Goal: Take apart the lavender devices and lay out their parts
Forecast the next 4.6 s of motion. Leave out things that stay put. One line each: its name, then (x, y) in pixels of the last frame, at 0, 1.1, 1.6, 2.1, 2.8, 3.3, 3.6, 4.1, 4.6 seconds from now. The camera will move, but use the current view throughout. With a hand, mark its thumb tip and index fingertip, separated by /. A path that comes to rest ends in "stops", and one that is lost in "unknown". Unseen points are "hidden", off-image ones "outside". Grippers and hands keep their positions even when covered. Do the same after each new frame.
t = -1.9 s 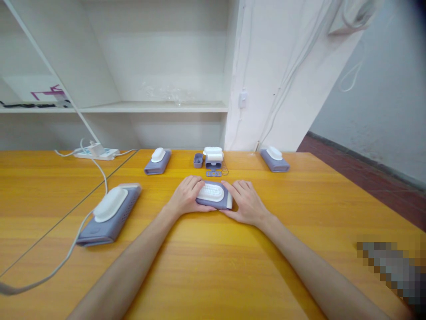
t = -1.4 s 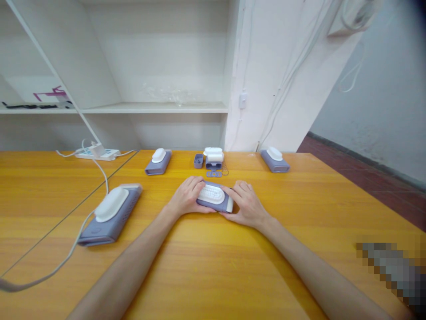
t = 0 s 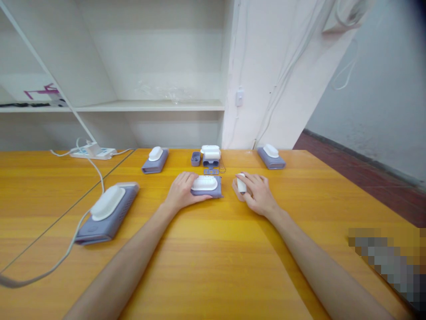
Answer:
left hand: (209, 196)/(200, 180) (209, 196)/(200, 179) (208, 194)/(200, 177) (208, 194)/(200, 177) (208, 194)/(200, 179) (207, 191)/(200, 177) (203, 187)/(200, 177) (201, 185)/(200, 178) (218, 186)/(208, 175)
right hand: (246, 192)/(237, 177) (237, 191)/(233, 179) (239, 193)/(234, 176) (239, 192)/(234, 176) (239, 192)/(235, 176) (239, 192)/(235, 176) (239, 191)/(235, 176) (236, 189)/(235, 176) (236, 187)/(243, 167)

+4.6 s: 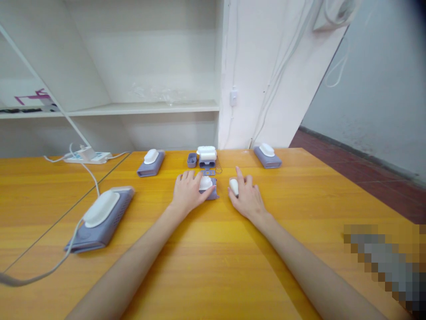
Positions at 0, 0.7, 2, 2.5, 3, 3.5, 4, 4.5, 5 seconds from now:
left hand: (214, 187)/(204, 176) (216, 186)/(204, 179) (213, 183)/(202, 178) (217, 183)/(198, 177) (215, 182)/(201, 179) (217, 183)/(203, 177) (213, 187)/(195, 173) (214, 182)/(198, 176) (213, 178)/(198, 172)
right hand: (232, 188)/(239, 168) (209, 201)/(210, 179) (209, 201)/(211, 181) (209, 202)/(214, 170) (208, 203)/(214, 184) (207, 203)/(213, 186) (205, 202)/(214, 177) (205, 203)/(214, 188) (206, 200)/(214, 175)

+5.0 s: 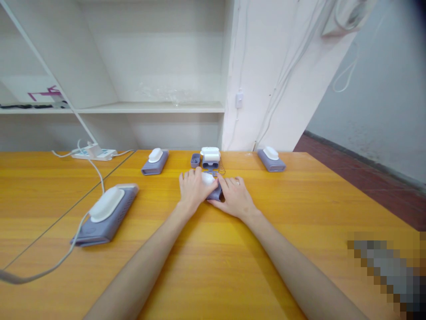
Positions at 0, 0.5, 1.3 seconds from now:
lavender perforated device body: (210, 191) (195, 183) (210, 189)
white oval brush attachment: (207, 179) (215, 182) (252, 174)
left hand: (217, 179)/(202, 173) (224, 180)/(216, 166) (213, 192)/(208, 180)
right hand: (209, 201)/(217, 176) (213, 195)/(214, 179) (255, 173)/(259, 160)

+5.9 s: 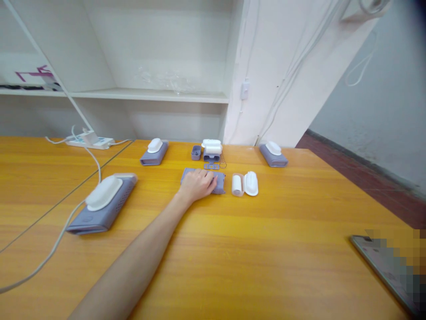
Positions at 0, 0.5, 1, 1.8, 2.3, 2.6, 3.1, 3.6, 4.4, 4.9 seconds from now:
lavender perforated device body: (205, 181) (205, 181) (205, 181) (206, 182) (212, 184) (207, 171) stops
lavender oval end cap: (186, 178) (186, 178) (186, 178) (184, 177) (198, 186) (206, 192) (222, 187) (225, 187) (225, 189) (222, 191)
left hand: (215, 178)/(208, 180) (214, 178)/(208, 180) (214, 178)/(208, 181) (219, 183)/(210, 176) (222, 194)/(214, 173) (216, 160)/(204, 161) (214, 167)/(194, 157) (213, 169)/(192, 155) (211, 169)/(192, 157) (208, 168)/(191, 157)

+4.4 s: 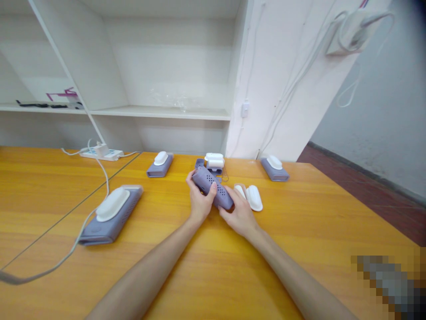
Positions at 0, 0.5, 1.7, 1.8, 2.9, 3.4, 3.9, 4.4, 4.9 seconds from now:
lavender perforated device body: (211, 186) (209, 186) (202, 181) (192, 180) (203, 198) (206, 196) (203, 199) stops
lavender oval end cap: (228, 203) (224, 205) (222, 207) (228, 207) (235, 193) (231, 195) (228, 199) (224, 200) (223, 202)
flat lavender plate with spring: hidden hidden hidden (211, 194) (230, 158) (237, 166) (219, 167) (233, 155) (253, 188)
left hand: (214, 183)/(196, 171) (211, 182)/(195, 171) (199, 176)/(187, 173) (187, 175)/(178, 174) (213, 193)/(198, 182) (216, 184)/(208, 175) (227, 193)/(229, 191) (223, 184)/(224, 182) (222, 187)/(220, 180)
right hand: (223, 206)/(221, 186) (220, 208)/(219, 188) (221, 210)/(223, 188) (225, 210)/(229, 190) (232, 197)/(242, 193) (227, 198)/(238, 198) (223, 202)/(231, 196) (221, 204)/(229, 185) (248, 192)/(252, 182)

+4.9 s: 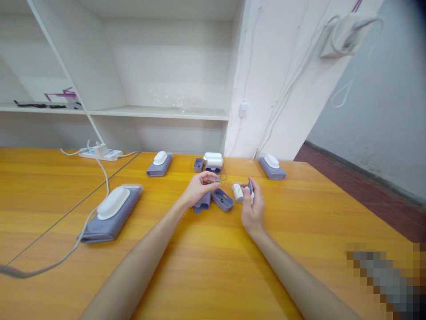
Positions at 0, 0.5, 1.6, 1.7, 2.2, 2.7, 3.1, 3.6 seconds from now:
lavender perforated device body: (202, 197) (202, 197) (202, 197) (202, 197) (202, 197) (199, 193) (198, 193) (193, 200)
flat lavender plate with spring: (250, 186) (247, 192) (242, 199) (240, 200) (241, 200) (241, 200) (241, 201) (238, 208)
left hand: (220, 185)/(218, 179) (217, 185)/(217, 179) (204, 166)/(205, 176) (205, 167)/(206, 176) (206, 168)/(209, 175) (204, 172)/(200, 174) (206, 188)/(197, 175) (197, 183)/(187, 182)
right hand: (245, 190)/(249, 180) (253, 185)/(249, 187) (231, 193)/(236, 183) (229, 193)/(233, 184) (231, 193)/(235, 192) (235, 191)/(235, 189) (235, 192)/(233, 192) (228, 200)/(229, 189)

